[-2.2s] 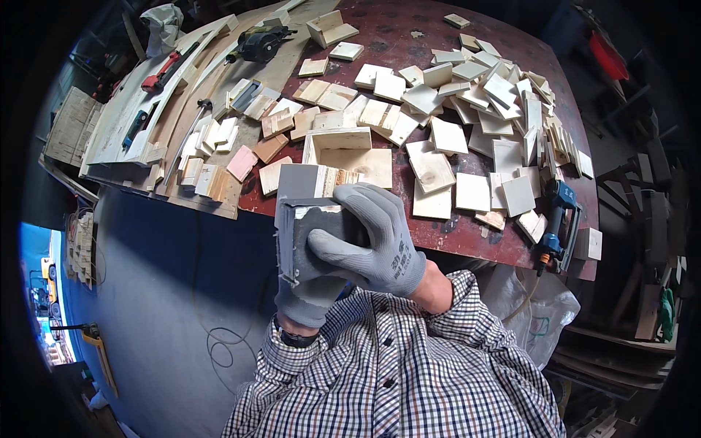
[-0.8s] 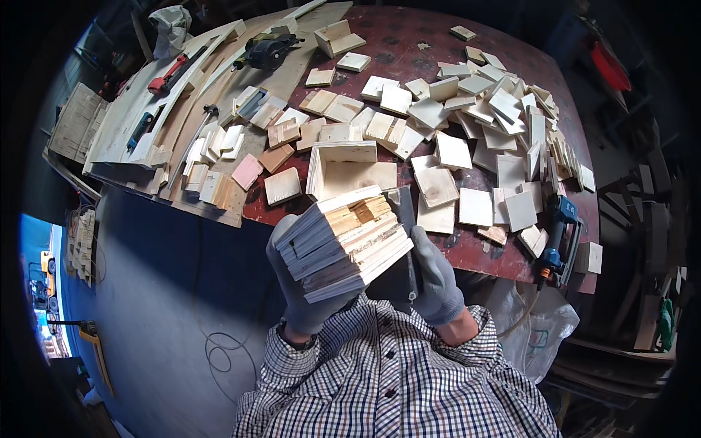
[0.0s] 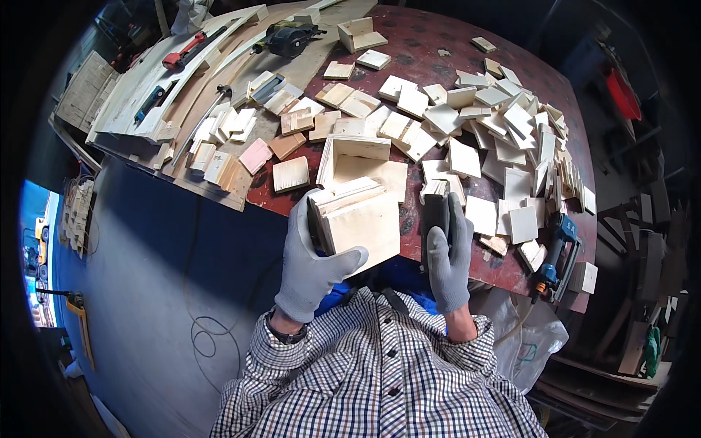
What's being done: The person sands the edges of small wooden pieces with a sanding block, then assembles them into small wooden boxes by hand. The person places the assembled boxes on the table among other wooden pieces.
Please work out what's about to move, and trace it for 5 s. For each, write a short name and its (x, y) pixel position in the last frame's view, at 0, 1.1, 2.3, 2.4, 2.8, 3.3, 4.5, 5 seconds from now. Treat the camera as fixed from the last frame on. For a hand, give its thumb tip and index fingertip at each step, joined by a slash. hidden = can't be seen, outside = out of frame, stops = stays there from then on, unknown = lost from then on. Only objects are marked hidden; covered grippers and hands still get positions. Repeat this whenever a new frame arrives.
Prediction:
stacked plywood block: (355, 224) (351, 218) (337, 256) (337, 253) (332, 259) (331, 261) (344, 238) (354, 249)
dark sanding block: (436, 222) (440, 226) (399, 203) (410, 201) (406, 212) (410, 219) (405, 239) (374, 203)
left hand: (367, 252)/(324, 193) (356, 249)/(302, 183) (329, 290)/(310, 195) (327, 285)/(312, 193) (314, 261)/(324, 202) (318, 257)/(323, 212) (356, 265)/(301, 199) (363, 281)/(328, 205)
right hand: (432, 234)/(454, 197) (429, 250)/(446, 208) (407, 232)/(403, 179) (417, 229)/(416, 176) (404, 247)/(421, 199) (407, 249)/(414, 209) (422, 243)/(413, 216) (381, 235)/(380, 185)

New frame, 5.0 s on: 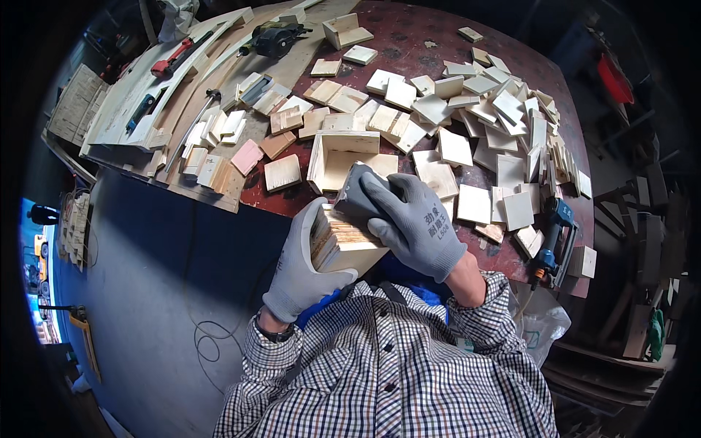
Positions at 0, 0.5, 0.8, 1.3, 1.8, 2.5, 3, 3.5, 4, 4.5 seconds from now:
stacked plywood block: (346, 243) (344, 266) (350, 275) (344, 316) (334, 288) (330, 248) (334, 240) (319, 230) (309, 218) (321, 248)
dark sanding block: (364, 196) (361, 214) (358, 212) (315, 268) (341, 235) (383, 191) (425, 195) (375, 234) (377, 240) (436, 212)
left hand: (357, 275)/(318, 200) (338, 293)/(330, 216) (327, 284)/(339, 233) (303, 270)/(329, 224) (347, 280)/(331, 211) (335, 286)/(306, 205) (342, 269)/(301, 213) (329, 256)/(308, 238) (320, 249)/(319, 242) (349, 272)/(320, 286)
right hand: (372, 227)/(369, 178) (374, 247)/(362, 190) (400, 243)/(366, 190) (367, 300)/(319, 248) (356, 280)/(333, 224) (390, 217)/(391, 174) (434, 198)/(430, 158) (381, 272)/(389, 215) (384, 284)/(392, 225) (432, 238)/(442, 182)

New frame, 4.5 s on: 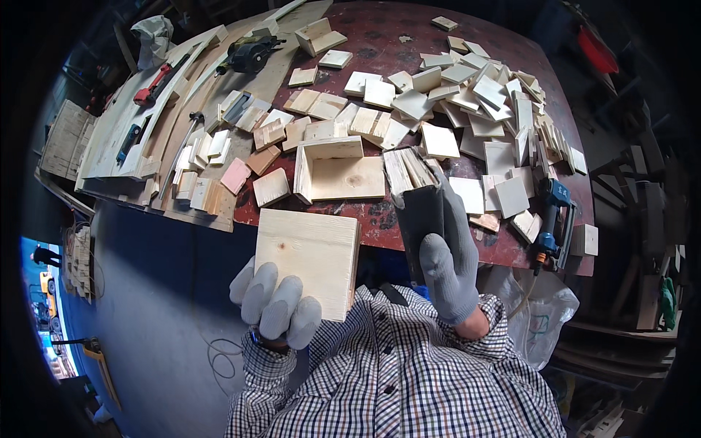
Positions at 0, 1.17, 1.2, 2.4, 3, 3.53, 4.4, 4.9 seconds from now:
stacked plywood block: (309, 261) (295, 236) (294, 235) (304, 223) (310, 225) (372, 242) (524, 317) hidden
dark sanding block: (419, 214) (390, 175) (400, 175) (471, 229) (460, 233) stops
left hand: (339, 282)/(311, 299) (317, 264)/(252, 229) (315, 265)/(252, 226) (273, 225)/(311, 216) (269, 231)/(321, 219) (349, 250)/(352, 219) (322, 228)/(324, 217) (332, 230)/(334, 219)
right hand: (419, 240)/(426, 180) (390, 179)/(395, 147) (402, 170)/(403, 145) (471, 234)/(480, 212) (455, 255)/(458, 222) (379, 271)/(407, 206) (517, 320)/(537, 312) (498, 344)/(502, 342)

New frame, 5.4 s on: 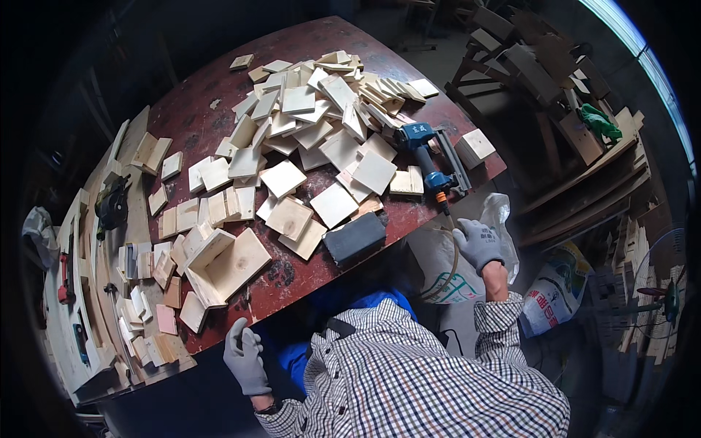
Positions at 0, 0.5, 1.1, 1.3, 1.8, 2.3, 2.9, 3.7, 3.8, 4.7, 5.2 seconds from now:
three-sided wooden corner box: (225, 266) (225, 266) (225, 266) (224, 267) (239, 284) stops
wooden square with holes: (197, 239) (197, 239) (197, 239) (197, 239) (197, 239) (197, 239) (173, 238) (242, 316) (263, 309) (262, 311) (243, 306)
plywood square with a knot: (289, 217) (289, 217) (289, 217) (289, 217) (289, 217) (289, 217) (289, 217) (289, 217) (289, 217) (295, 215) (261, 301)
left hand: (246, 331)/(245, 323) (254, 350)/(218, 345) (252, 327)/(220, 329) (236, 294)/(204, 298) (244, 310)/(233, 312) (191, 293)/(164, 270) (190, 251)/(157, 225) (239, 324)/(226, 298) (275, 306)/(253, 294) (257, 329)/(239, 315) (281, 317)/(227, 320)
right hand: (455, 232)/(460, 222) (378, 258)/(370, 213) (384, 246)/(357, 213) (384, 243)/(357, 211) (379, 246)/(360, 211) (386, 250)/(381, 210) (422, 252)/(433, 215) (290, 338)/(256, 292) (285, 335)/(260, 295) (304, 237)/(303, 203) (284, 337)/(265, 274)

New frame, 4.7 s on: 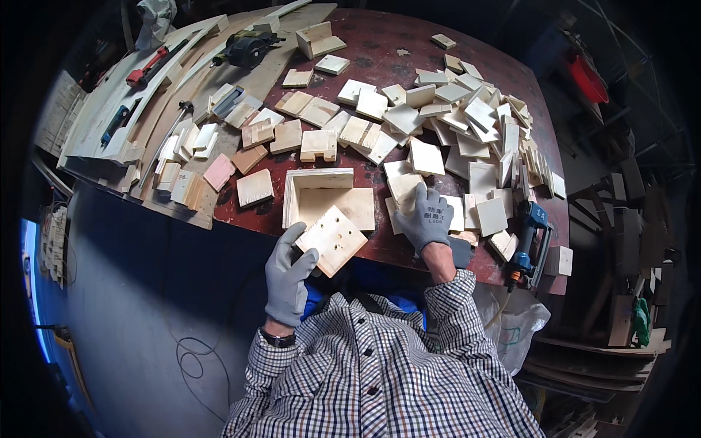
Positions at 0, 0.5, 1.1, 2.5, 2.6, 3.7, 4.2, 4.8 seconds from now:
wooden square with holes: (331, 241) (325, 224) (316, 262) (320, 257) (323, 258) (330, 261) (330, 278) (334, 281)
plywood square with a knot: (407, 192) (352, 234) (337, 268) (339, 254) (342, 254) (348, 263) (354, 267) (348, 276)
left hand: (314, 251)/(302, 227) (342, 259)/(302, 224) (316, 296)/(314, 265) (338, 288)/(317, 239) (340, 288)/(321, 239) (343, 299)/(317, 230) (351, 305)/(305, 239) (360, 306)/(319, 246)
right hand: (399, 213)/(421, 188) (336, 278)/(379, 217) (330, 303)/(359, 246) (333, 303)/(350, 242) (337, 297)/(350, 246) (338, 310)/(342, 253) (359, 298)/(341, 260) (348, 307)/(339, 250)

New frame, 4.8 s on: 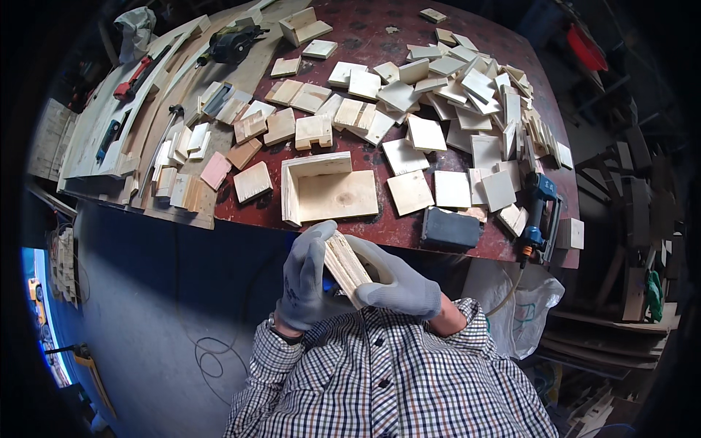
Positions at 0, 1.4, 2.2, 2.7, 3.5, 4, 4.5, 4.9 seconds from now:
wooden square with holes: (338, 270) (261, 258) (267, 239) (319, 249) (316, 192) (315, 191) (335, 185) (328, 190)
plywood square with a knot: (353, 265) (348, 214) (322, 194) (303, 197) hidden hidden hidden hidden
left hand: (369, 294)/(319, 236) (236, 269)/(248, 224) (253, 243)/(254, 211) (320, 279)/(299, 218) (322, 215)/(287, 182) (312, 210)/(291, 187) (324, 208)/(294, 184) (321, 209)/(295, 185)
right hand: (355, 297)/(343, 237) (351, 240)/(365, 194) (343, 227)/(341, 198) (340, 282)/(329, 225) (334, 215)/(336, 174) (335, 216)/(338, 174) (348, 188)/(353, 178) (334, 213)/(353, 183)

